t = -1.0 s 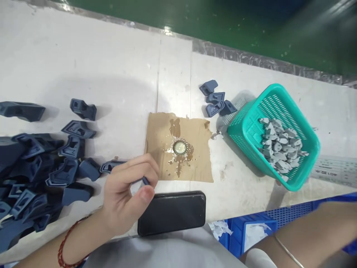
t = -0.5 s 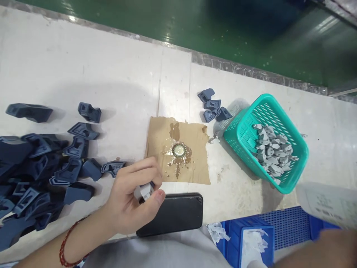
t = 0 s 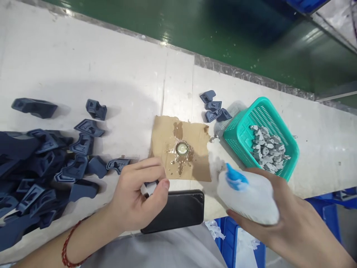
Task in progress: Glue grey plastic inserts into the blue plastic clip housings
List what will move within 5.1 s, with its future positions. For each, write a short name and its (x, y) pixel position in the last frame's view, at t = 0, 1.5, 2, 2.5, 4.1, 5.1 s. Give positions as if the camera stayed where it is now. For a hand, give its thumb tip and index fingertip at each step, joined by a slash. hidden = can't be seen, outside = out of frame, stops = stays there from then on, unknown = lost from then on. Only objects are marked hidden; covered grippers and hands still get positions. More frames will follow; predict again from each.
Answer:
white glue bottle with blue nozzle: (248, 195) hidden (304, 177) stops
blue clip housing with grey insert: (150, 188) (153, 190) (131, 117) (136, 96) stops
blue clip housing: (96, 109) (96, 109) (96, 109) (96, 109) hidden (174, 176)
grey plastic insert: hidden hidden hidden hidden (226, 159) (210, 147)
left hand: (164, 174)/(156, 198) (166, 176)/(151, 201) (144, 128)/(139, 104) (114, 113)/(86, 76) unknown

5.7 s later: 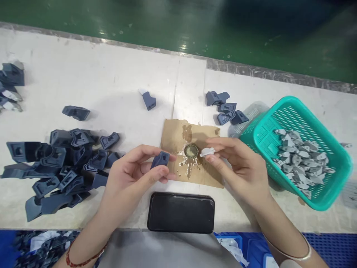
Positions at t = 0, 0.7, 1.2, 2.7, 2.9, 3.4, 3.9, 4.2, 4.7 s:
blue clip housing: (160, 161) (175, 159) (177, 161) (178, 164) (175, 165) (175, 168) (180, 169) (157, 114) (160, 102)
grey plastic insert: (208, 152) (197, 152) (202, 151) (190, 160) (187, 161) (186, 165) (197, 165) (181, 134) (160, 92)
left hand: (169, 161)/(168, 158) (179, 164)/(182, 155) (180, 165)/(183, 157) (183, 169)/(187, 163) (182, 169)/(183, 166) (182, 172)/(184, 169) (181, 169)/(185, 162) (162, 124)/(163, 108) (128, 158)/(131, 138)
right hand: (208, 156)/(206, 147) (202, 157)/(201, 155) (205, 153)/(206, 151) (193, 163)/(194, 164) (190, 163)/(192, 166) (190, 169)/(192, 172) (219, 162)/(216, 161) (288, 135)/(282, 126) (278, 143)/(273, 136)

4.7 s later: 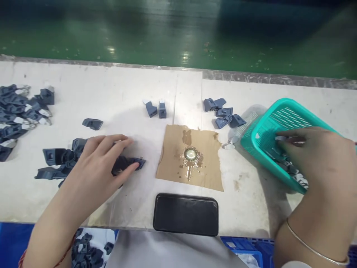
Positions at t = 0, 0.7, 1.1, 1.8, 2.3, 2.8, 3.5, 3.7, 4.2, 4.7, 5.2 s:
blue clip housing: (134, 164) (161, 171) (177, 163) (213, 112) stops
grey plastic insert: (281, 138) (236, 143) (202, 151) (203, 156) (203, 155) (203, 155) (195, 156) (194, 155) (201, 159) (191, 161) (203, 156)
blue clip housing: (93, 124) (93, 124) (93, 124) (93, 124) (104, 120) (146, 135) (158, 150) (164, 152) (178, 164) stops
left hand: (135, 160)/(137, 143) (157, 173)/(168, 160) (178, 170)/(180, 156) (139, 121)/(138, 110) (107, 126)/(101, 124) (142, 145)/(144, 136) (160, 142)/(170, 136) (170, 151)/(176, 143) (181, 169)/(185, 161) (182, 170)/(185, 163) (181, 168)/(182, 162)
right hand: (282, 145)/(277, 138) (233, 146)/(237, 139) (202, 153)/(200, 150) (203, 158)/(201, 156) (202, 157)/(200, 156) (202, 158)/(200, 155) (195, 159)/(191, 158) (196, 158)/(192, 157) (200, 162)/(199, 154) (191, 165)/(190, 160) (205, 155)/(204, 151)

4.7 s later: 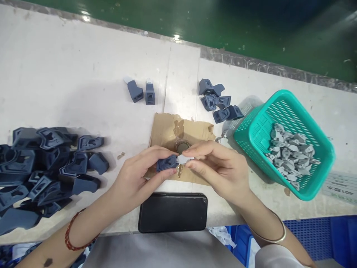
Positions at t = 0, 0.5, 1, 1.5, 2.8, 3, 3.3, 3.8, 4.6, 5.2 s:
grey plastic insert: (184, 159) (199, 154) (225, 134) (217, 140) hidden hidden hidden hidden hidden hidden
blue clip housing: (166, 163) (166, 161) (164, 159) (164, 160) (158, 159) (157, 160) (158, 162) (159, 164) (161, 163) (163, 164)
grey plastic insert: hidden hidden hidden hidden hidden hidden hidden hidden (280, 154) (205, 154)
left hand: (172, 169)/(176, 160) (171, 167)/(172, 159) (167, 164)/(171, 158) (168, 165)/(171, 159) (160, 162)/(163, 156) (160, 162)/(164, 156) (159, 164)/(166, 160) (161, 165)/(167, 162) (164, 166)/(170, 161) (166, 166)/(171, 161)
right hand: (184, 164)/(183, 159) (202, 154)/(201, 148) (229, 131)/(220, 137) (214, 146)/(217, 141) (277, 150)/(271, 145) (284, 151)/(277, 143) (278, 146)/(269, 141) (278, 148)/(269, 148) (294, 151)/(275, 146) (199, 157)/(211, 159)

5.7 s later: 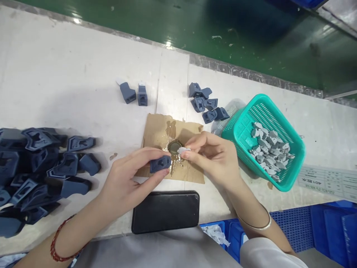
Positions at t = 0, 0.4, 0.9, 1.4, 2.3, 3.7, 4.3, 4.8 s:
blue clip housing: (160, 164) (163, 165) (162, 166) (163, 166) (163, 165) (97, 81) stops
grey plastic insert: (184, 151) (183, 159) (177, 162) (177, 160) (178, 159) (96, 69) stops
blue clip housing: hidden hidden hidden hidden hidden (107, 149) (159, 155) (160, 159)
grey plastic insert: hidden hidden hidden hidden hidden (264, 133) (223, 149) (191, 147)
left hand: (164, 167)/(168, 160) (167, 169)/(169, 163) (168, 171)/(169, 164) (167, 169)/(168, 164) (169, 170)/(170, 164) (117, 158)/(112, 143) (170, 164)/(168, 150) (163, 164)/(165, 154)
right hand: (179, 153)/(190, 155) (182, 160)/(191, 160) (175, 163)/(186, 167) (173, 161)/(183, 167) (180, 165)/(178, 171) (260, 135)/(265, 127) (223, 156)/(220, 141) (191, 153)/(188, 144)

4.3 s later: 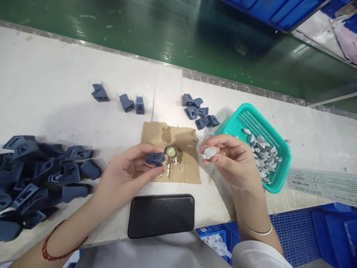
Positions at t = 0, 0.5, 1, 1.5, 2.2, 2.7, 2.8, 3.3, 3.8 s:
blue clip housing: (155, 159) (155, 163) (150, 155) (188, 122) stops
grey plastic insert: (210, 153) (184, 151) (186, 148) (190, 159) (183, 153) (183, 152) (183, 151) (175, 153) (181, 158)
blue clip housing: hidden hidden hidden hidden hidden (127, 171) (134, 171) (157, 165) (160, 169)
left hand: (164, 167)/(163, 155) (157, 166)/(159, 157) (157, 155)/(155, 150) (168, 149)/(178, 126) unknown
right hand: (210, 158)/(207, 146) (185, 157)/(181, 148) (186, 153)/(185, 145) (190, 162)/(189, 156) (185, 157)/(182, 153) (184, 156)/(181, 151) (184, 155)/(181, 151) (179, 156)/(170, 155) (181, 158)/(181, 152)

